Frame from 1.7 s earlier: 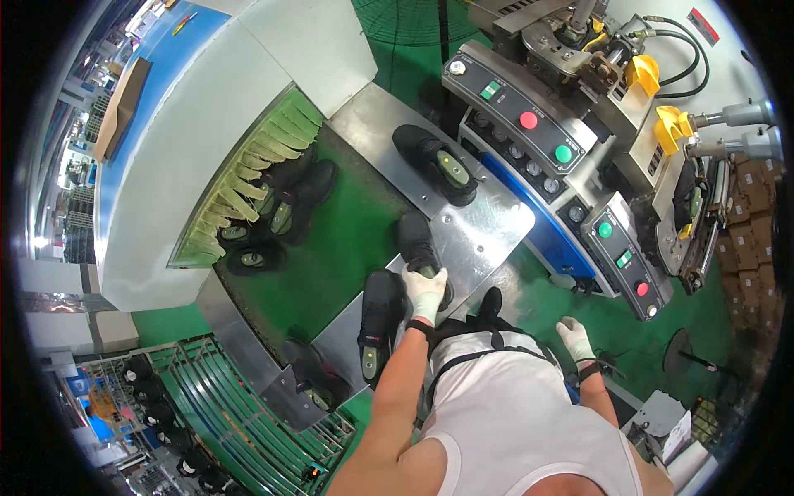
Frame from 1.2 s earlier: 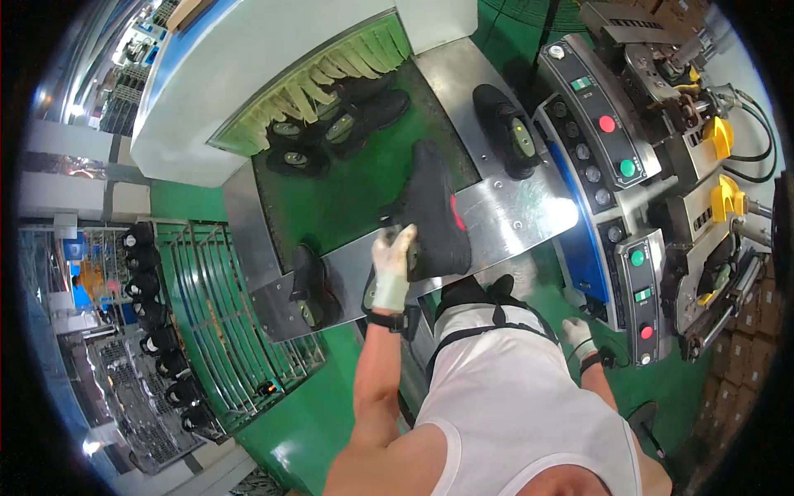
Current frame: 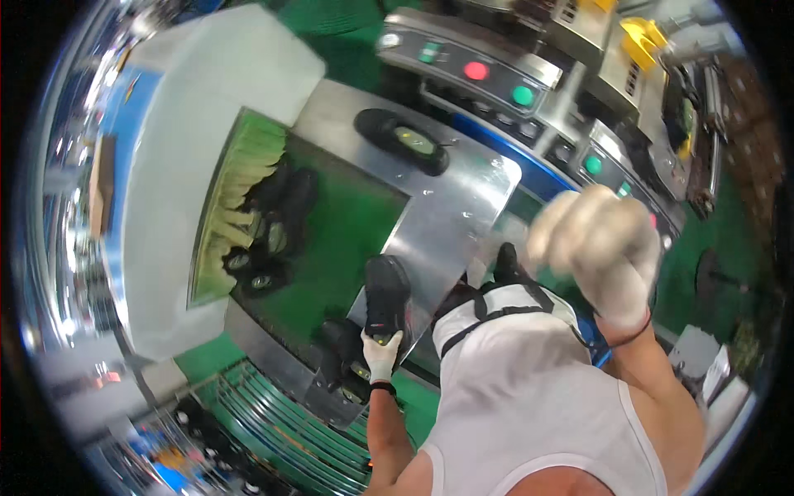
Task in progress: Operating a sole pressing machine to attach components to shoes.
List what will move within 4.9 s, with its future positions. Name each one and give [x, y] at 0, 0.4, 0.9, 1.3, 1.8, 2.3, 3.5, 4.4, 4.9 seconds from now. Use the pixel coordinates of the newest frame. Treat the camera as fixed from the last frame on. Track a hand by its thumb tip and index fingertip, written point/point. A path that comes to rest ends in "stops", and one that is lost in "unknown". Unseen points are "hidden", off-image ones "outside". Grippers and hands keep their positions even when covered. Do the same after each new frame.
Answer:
black shoe on green last: [386, 298] [390, 286] [392, 281] [381, 279] stops
black shoe on green last: [263, 279] [263, 279] [263, 279] [263, 279] [267, 283] [281, 280] [712, 263] [716, 249] [713, 146]
black shoe on green last: [677, 118] [677, 118] [677, 118] [677, 118] [677, 118] [677, 118] [677, 118] [715, 111] [599, 171]
left hand: [399, 334]/[367, 326] [394, 292]/[371, 309] [399, 290]/[373, 299] [364, 304]/[357, 300] [263, 285]/[258, 286] [269, 290]/[269, 288] [680, 106]/[673, 78] [723, 119]/[722, 118] [609, 146]/[604, 160]

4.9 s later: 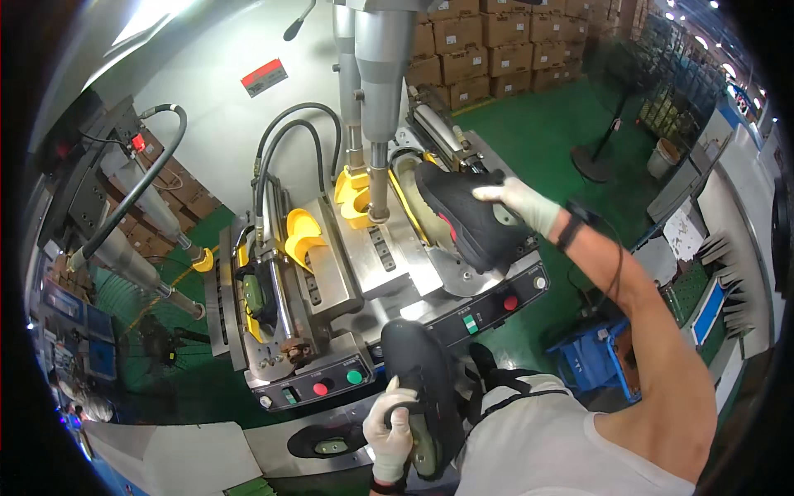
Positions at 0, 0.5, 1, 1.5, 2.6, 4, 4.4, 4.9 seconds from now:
black shoe on green last: [471, 217] [443, 200] [434, 182] stops
black shoe on green last: [422, 394] outside [403, 480] [398, 478] [404, 480] outside stops
black shoe on green last: outside outside outside outside outside outside [300, 480] [366, 339]
left hand: [400, 403]/[411, 401] outside [390, 486]/[388, 485] outside outside outside [347, 464]/[319, 445] [252, 295]/[233, 288]
right hand: [478, 195]/[475, 198] [418, 191]/[430, 189] [420, 327]/[400, 299] [437, 397]/[410, 373] [441, 488]/[422, 462] outside/[364, 486] [383, 485]/[363, 459] [417, 359]/[394, 334]

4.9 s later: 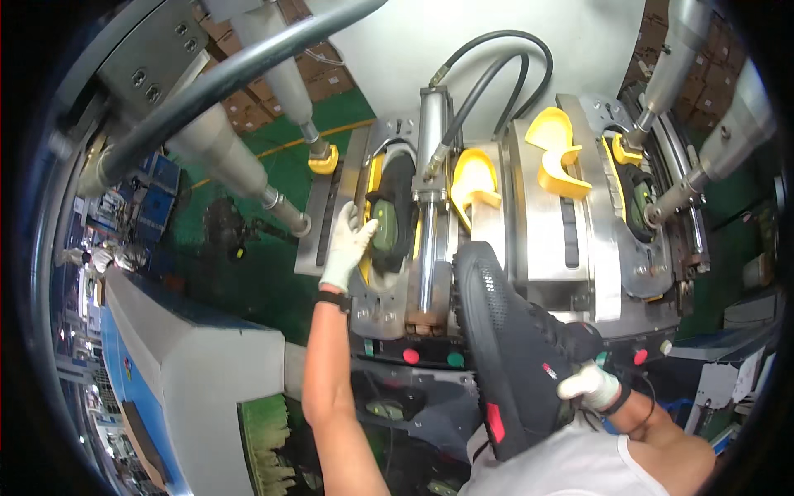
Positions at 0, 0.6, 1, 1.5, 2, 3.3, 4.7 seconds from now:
black shoe on green last: [387, 404] [387, 404] [387, 404] [387, 404] [387, 404] [387, 404] [508, 472]
black shoe on green last: [521, 353] [536, 334] [377, 265] [403, 215] [421, 199] [342, 302] hidden
black shoe on green last: [391, 213] [365, 213] [345, 436] [399, 479] [398, 479] [412, 488] [432, 495]
left hand: [375, 222]/[350, 202] [364, 229]/[361, 222] [329, 454]/[335, 446] [373, 488]/[380, 482] [371, 486]/[381, 478] outside [409, 490]/[419, 488]
right hand: [555, 393]/[537, 350] [567, 374]/[569, 323] [380, 229]/[375, 233] [395, 195]/[408, 190] [397, 165]/[401, 159] [351, 355]/[332, 311] [524, 487]/[527, 460]

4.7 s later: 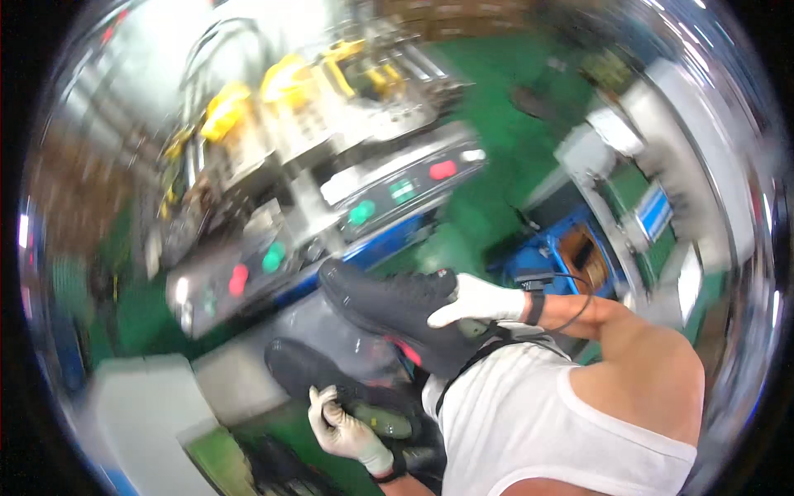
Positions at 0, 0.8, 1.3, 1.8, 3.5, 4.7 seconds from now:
black shoe on green last: [399, 316] [676, 236] [677, 236] [653, 151] stops
black shoe on green last: [345, 391] [651, 177] [657, 173] [685, 213] stops
black shoe on green last: hidden hidden hidden hidden [294, 448] [452, 183]
left hand: [323, 401]/[336, 397] [654, 160]/[649, 155] [628, 185]/[635, 156] [632, 197]/[630, 180] [282, 446]/[283, 445] [380, 119]/[367, 95]
right hand: [434, 323]/[415, 299] [672, 239]/[681, 257] [660, 239]/[677, 251] [665, 194]/[669, 187] [372, 339]/[381, 335] [483, 191]/[460, 175]

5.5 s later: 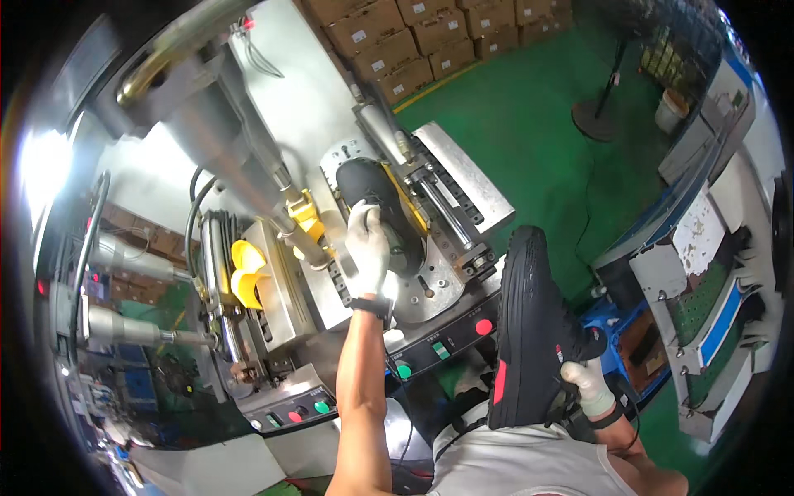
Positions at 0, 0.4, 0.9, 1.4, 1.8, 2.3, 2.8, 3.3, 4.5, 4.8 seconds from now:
black shoe on green last: [382, 217] [352, 417] [374, 468] [356, 449] stops
black shoe on green last: hidden [216, 343] [216, 343] [216, 343] [216, 343] [216, 343] [216, 343] [216, 343] [246, 324] [204, 342]
black shoe on green last: [540, 332] [441, 277] [407, 225] [407, 213] [377, 219] [381, 215] [387, 217] [381, 214] [405, 224] [384, 222]
left hand: [372, 211]/[373, 207] [341, 425]/[351, 420] [358, 470]/[364, 465] [373, 408]/[363, 395] [421, 251]/[371, 234] [371, 301]/[343, 273] [383, 442]/[367, 426] [373, 439]/[356, 425] [234, 301]/[233, 300] [206, 347]/[201, 341]
right hand: [559, 374]/[560, 334] [456, 254]/[451, 245] [386, 195]/[399, 181] [382, 182]/[389, 173] [373, 220]/[392, 190] [372, 206]/[388, 182] [383, 207]/[395, 182] [373, 201]/[399, 180] [423, 210]/[437, 200] [402, 208]/[413, 194]

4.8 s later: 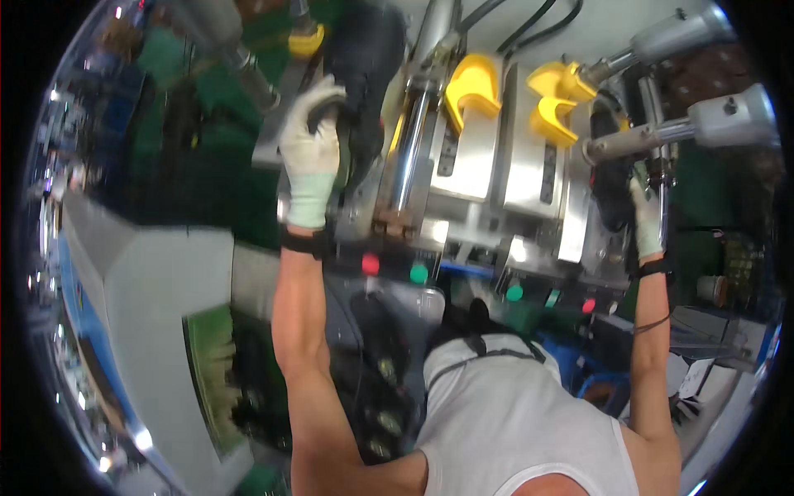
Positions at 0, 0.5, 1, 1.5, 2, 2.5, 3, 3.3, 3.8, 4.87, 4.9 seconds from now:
black shoe on green last: [356, 93] [287, 372] [282, 295] stops
black shoe on green last: [613, 171] [616, 167] [615, 180] [622, 179] [626, 178] [628, 171] [630, 172] [626, 175] [639, 157] [362, 314] [356, 279]
left hand: [336, 100]/[336, 87] [245, 373]/[246, 363] [259, 295]/[256, 286] [372, 327]/[357, 311] [611, 234]/[610, 181] [606, 218]/[595, 156] [619, 216]/[600, 154] [618, 213]/[597, 152] [641, 155]/[604, 130] [424, 368]/[357, 320] [402, 345]/[338, 293]
right hand: [636, 181]/[636, 175] [638, 166]/[639, 165] [651, 242]/[656, 229] [616, 173]/[610, 171] [618, 170]/[626, 175] [617, 155]/[614, 168] [634, 150]/[610, 152] [628, 150]/[606, 149] [640, 128]/[614, 136] [424, 240]/[386, 240] [399, 210]/[365, 223]

